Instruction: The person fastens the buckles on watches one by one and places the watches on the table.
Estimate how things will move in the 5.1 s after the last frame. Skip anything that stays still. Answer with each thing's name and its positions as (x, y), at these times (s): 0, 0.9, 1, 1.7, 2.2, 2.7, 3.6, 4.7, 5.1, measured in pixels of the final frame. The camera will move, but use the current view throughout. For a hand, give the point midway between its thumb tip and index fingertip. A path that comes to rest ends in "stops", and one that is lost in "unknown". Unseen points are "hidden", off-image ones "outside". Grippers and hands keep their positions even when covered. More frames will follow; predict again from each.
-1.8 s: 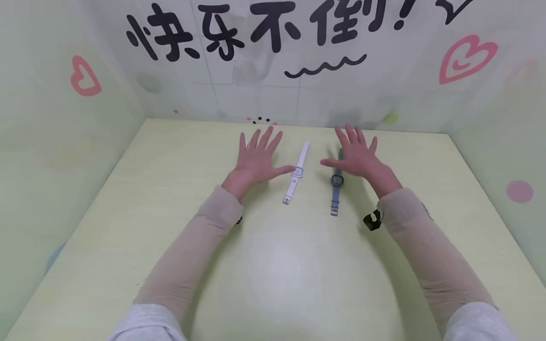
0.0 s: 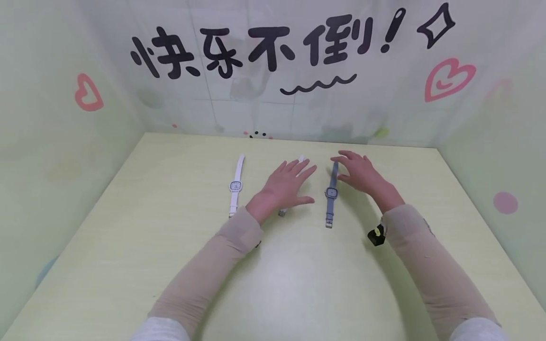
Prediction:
blue-gray wristwatch: (331, 193) (331, 193) (331, 193) (331, 193) (332, 194) (333, 195) (347, 199) (326, 173) (319, 172)
left hand: (307, 183) (316, 188) (316, 188) (318, 199) (317, 202) (316, 206) (317, 209) (318, 190) (312, 180)
right hand: (327, 168) (329, 173) (329, 173) (327, 173) (326, 180) (326, 182) (330, 180) (323, 157) (316, 156)

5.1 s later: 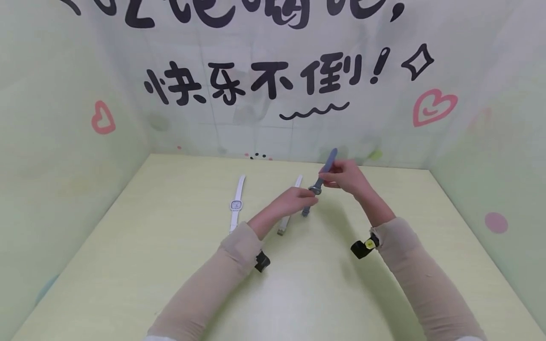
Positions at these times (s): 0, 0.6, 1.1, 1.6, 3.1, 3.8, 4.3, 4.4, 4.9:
blue-gray wristwatch: (316, 189) (311, 185) (307, 186) (304, 184) (298, 179) (296, 178) (295, 181) stops
left hand: (309, 197) (298, 184) (292, 184) (293, 184) (278, 177) (261, 170) (257, 165) stops
right hand: (313, 174) (309, 173) (305, 172) (304, 170) (308, 168) (308, 162) (303, 166) (302, 166) (298, 168)

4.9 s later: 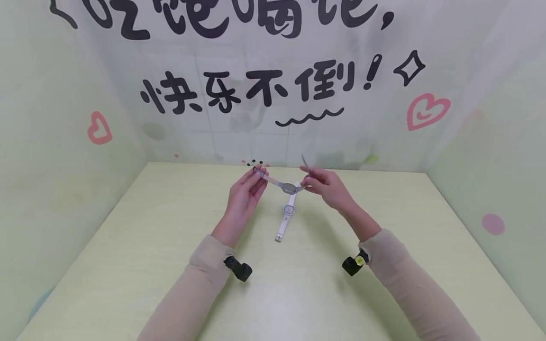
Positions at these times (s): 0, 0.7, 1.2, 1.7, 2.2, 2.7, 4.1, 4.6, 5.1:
blue-gray wristwatch: (289, 189) (287, 189) (290, 189) (297, 190) (297, 192) (297, 193) (296, 196) stops
left hand: (252, 169) (253, 169) (259, 168) (269, 167) (271, 168) (277, 171) (279, 176) stops
right hand: (294, 173) (291, 178) (293, 179) (297, 178) (296, 180) (293, 180) (291, 185) (289, 186) (289, 179)

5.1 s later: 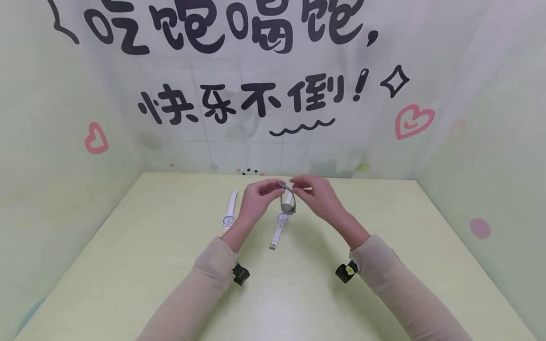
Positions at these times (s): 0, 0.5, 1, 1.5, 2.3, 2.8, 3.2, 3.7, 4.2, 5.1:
blue-gray wristwatch: (288, 204) (287, 204) (283, 203) (281, 189) (282, 192) (281, 193) (281, 194) (282, 196) (278, 206) (276, 203)
left hand: (276, 185) (279, 186) (279, 185) (282, 183) (280, 190) (279, 192) (279, 193) (280, 196) (278, 195) (275, 194)

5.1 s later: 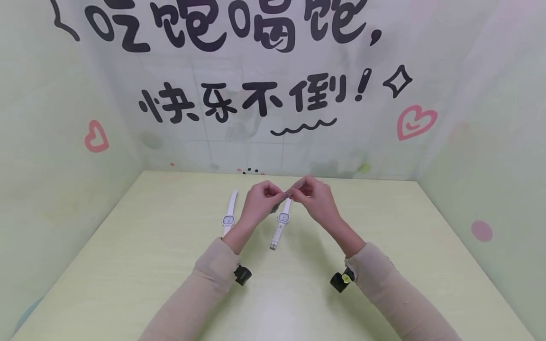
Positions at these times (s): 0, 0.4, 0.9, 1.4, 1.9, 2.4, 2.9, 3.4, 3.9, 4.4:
blue-gray wristwatch: (277, 204) (286, 194) (286, 195) (279, 198) (278, 203) (276, 208) stops

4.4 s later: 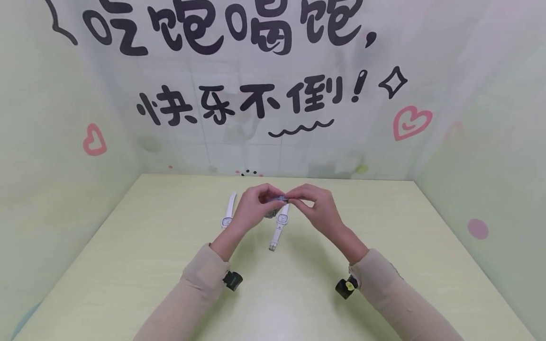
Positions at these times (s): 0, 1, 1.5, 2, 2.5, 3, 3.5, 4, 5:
left hand: (276, 199) (273, 198) (273, 199) (267, 200) (267, 201) (265, 200) (264, 200) (263, 201) (255, 199)
right hand: (279, 198) (279, 196) (276, 198) (270, 198) stops

